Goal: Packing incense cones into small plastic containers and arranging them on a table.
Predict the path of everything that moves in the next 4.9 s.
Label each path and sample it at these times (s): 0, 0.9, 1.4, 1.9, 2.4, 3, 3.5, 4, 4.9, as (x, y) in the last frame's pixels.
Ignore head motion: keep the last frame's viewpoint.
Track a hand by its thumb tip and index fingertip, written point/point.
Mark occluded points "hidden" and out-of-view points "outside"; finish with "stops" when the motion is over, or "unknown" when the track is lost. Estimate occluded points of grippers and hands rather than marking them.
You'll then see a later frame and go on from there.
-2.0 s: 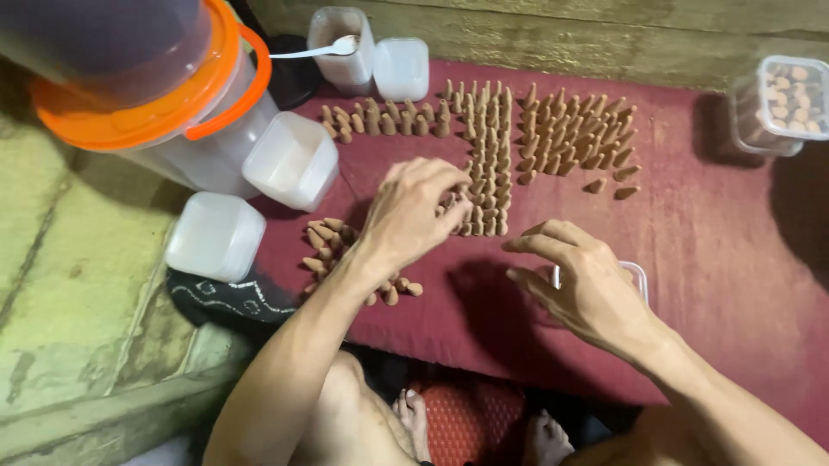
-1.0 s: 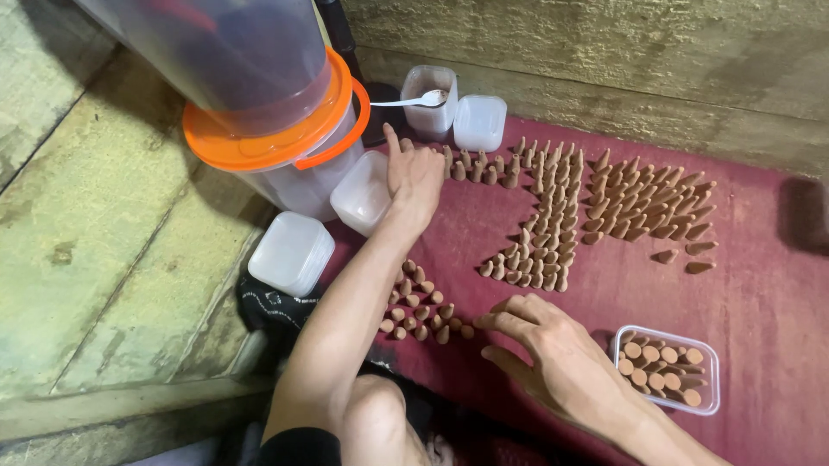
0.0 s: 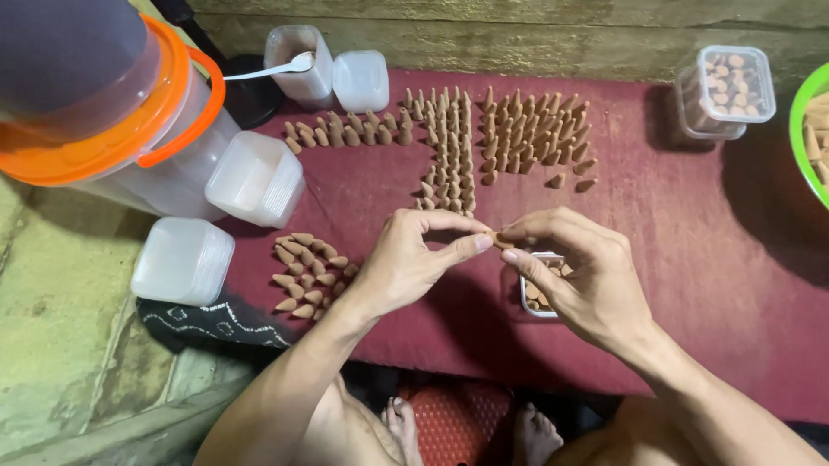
left hand: (492, 242)/(494, 232) (542, 358)/(530, 288) (534, 345)/(534, 293) (504, 335)/(532, 298) (505, 343)/(527, 317) (499, 347)/(527, 312) (503, 341)/(534, 307) (501, 343)/(538, 299) (533, 342)/(541, 282)
right hand: (504, 258)/(504, 238) (537, 274)/(527, 265) (537, 272)/(528, 279) (538, 273)/(525, 270) (539, 274)/(527, 270) (545, 270)/(533, 269) (533, 274)/(535, 272) (534, 273)/(532, 272) (545, 271)/(554, 267)

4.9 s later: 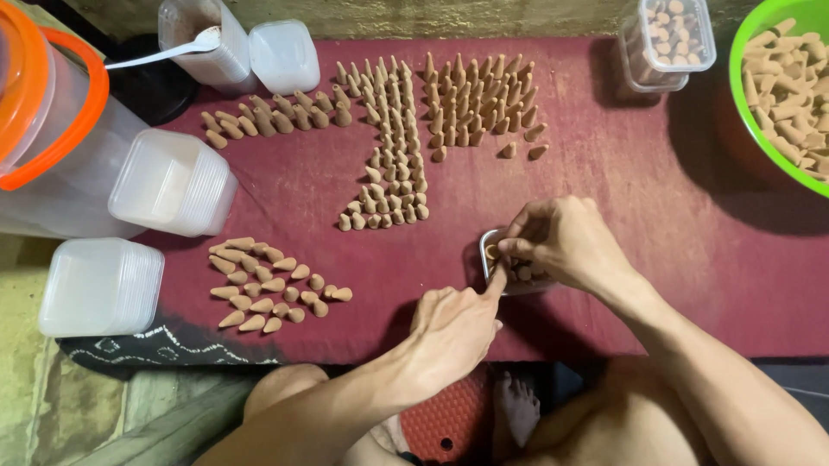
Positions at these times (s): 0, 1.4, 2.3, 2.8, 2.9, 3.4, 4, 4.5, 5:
left hand: (495, 322)/(498, 259) (483, 301)/(488, 261) (479, 310)/(489, 255) (482, 300)/(489, 260) (483, 298)/(488, 263) (487, 298)/(487, 263) (484, 297)/(479, 267) (405, 283)/(409, 267) (329, 289)/(347, 272)
right hand: (500, 250)/(508, 244) (506, 257)/(508, 248) (510, 265)/(505, 249) (503, 266)/(498, 250) (508, 261)/(495, 249) (502, 253)/(492, 242) (504, 260)/(499, 246) (433, 259)/(434, 251) (354, 271)/(338, 264)

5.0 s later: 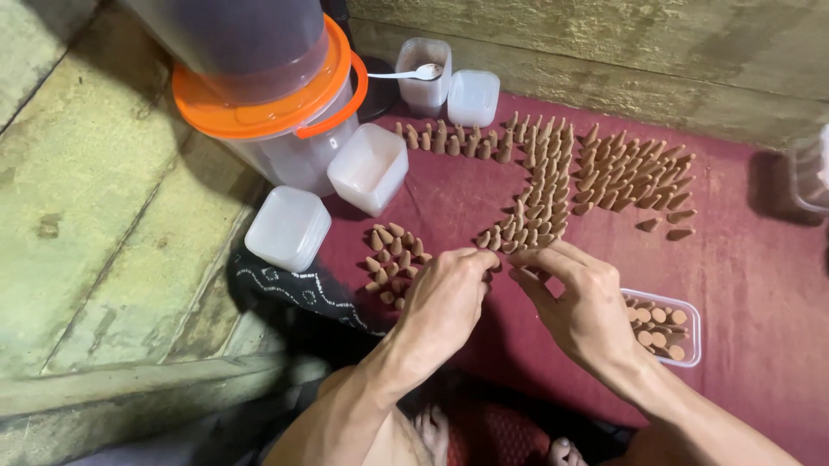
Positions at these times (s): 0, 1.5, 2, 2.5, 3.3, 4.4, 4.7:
left hand: (480, 282)/(498, 274) (439, 247)/(418, 201) (486, 297)/(490, 255) (557, 319)/(571, 282) (625, 349)/(654, 330) (627, 349)/(662, 336) (617, 354)/(674, 337)
right hand: (512, 273)/(505, 262) (495, 291)/(493, 248) (479, 356)/(486, 320) (579, 364)/(578, 331) (689, 336)/(688, 337) (690, 341)/(686, 335) (691, 343)/(686, 335)

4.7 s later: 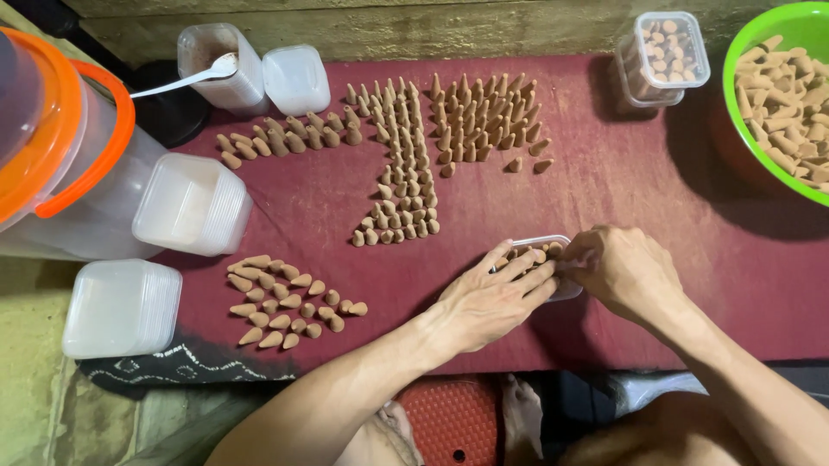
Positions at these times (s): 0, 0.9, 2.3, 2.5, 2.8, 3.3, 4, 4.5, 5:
brown incense cone: hidden hidden hidden hidden (451, 265) (520, 258) hidden hidden hidden
left hand: (517, 309)/(557, 277) (513, 321)/(559, 282) (357, 243)/(358, 242) (355, 240)/(355, 238) (450, 262)/(448, 251) (513, 250)/(512, 243) (545, 324)/(564, 284) (534, 332)/(558, 285) (521, 333)/(560, 283)
right hand: (575, 275)/(570, 267) (567, 268)/(568, 262) (495, 263)/(488, 244) (495, 267)/(492, 246) (479, 297)/(481, 251) (521, 282)/(528, 268) (582, 270)/(582, 264) (566, 265)/(569, 264) (571, 269)/(571, 266)

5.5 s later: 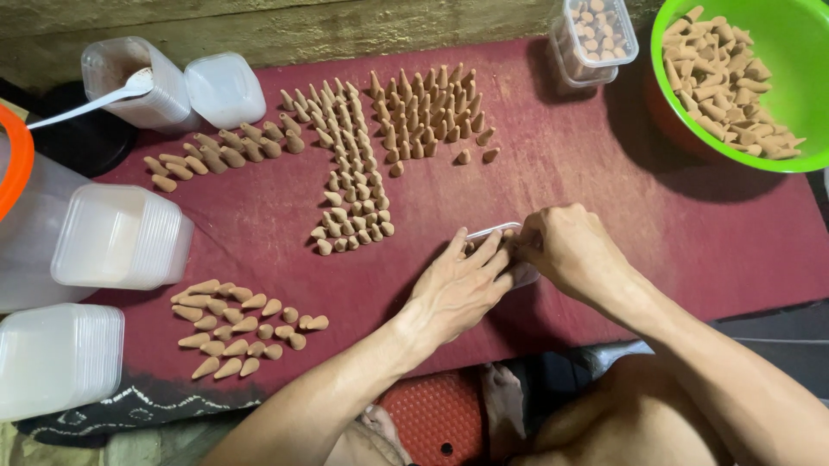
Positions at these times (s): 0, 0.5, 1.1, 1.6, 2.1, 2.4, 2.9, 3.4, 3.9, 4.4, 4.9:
left hand: (494, 294)/(505, 276) (496, 287)/(512, 271) (493, 287)/(519, 267) (485, 301)/(518, 263) (482, 305)/(519, 261) (477, 307)/(519, 257) (490, 292)/(512, 260) (457, 303)/(471, 261) (454, 318)/(468, 281) stops
right hand: (524, 251)/(523, 247) (524, 251)/(518, 253) (519, 253)/(523, 238) (517, 253)/(520, 236) (523, 255)/(521, 243) (524, 250)/(521, 242) (525, 250)/(520, 243) (518, 256)/(510, 236) (493, 278)/(494, 252) (479, 274)/(474, 264) (476, 284)/(472, 275)

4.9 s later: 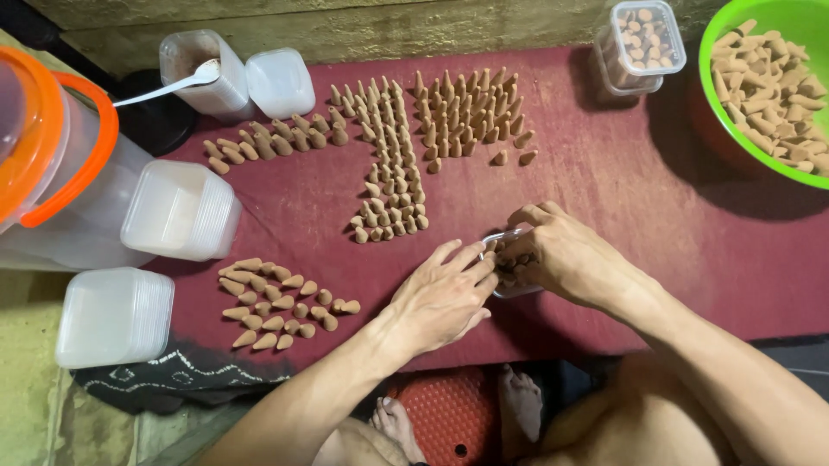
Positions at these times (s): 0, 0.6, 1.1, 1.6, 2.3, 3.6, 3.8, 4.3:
small clear plastic container of incense cones: (519, 263) (517, 264) (525, 261) (516, 267) (471, 283) stops
left hand: (488, 313)/(495, 275) (482, 314)/(493, 280) (490, 312)/(491, 233) (478, 306)/(482, 238) (417, 322)/(416, 252) (151, 336)/(43, 326) (153, 336)/(60, 326) (141, 349)/(53, 336)
right hand: (508, 280)/(504, 271) (512, 267)/(503, 242) (552, 239)/(550, 241) (550, 234)/(540, 240) (485, 232)/(482, 210) (183, 372)/(130, 323) (165, 361)/(128, 301) (129, 363)/(114, 309)

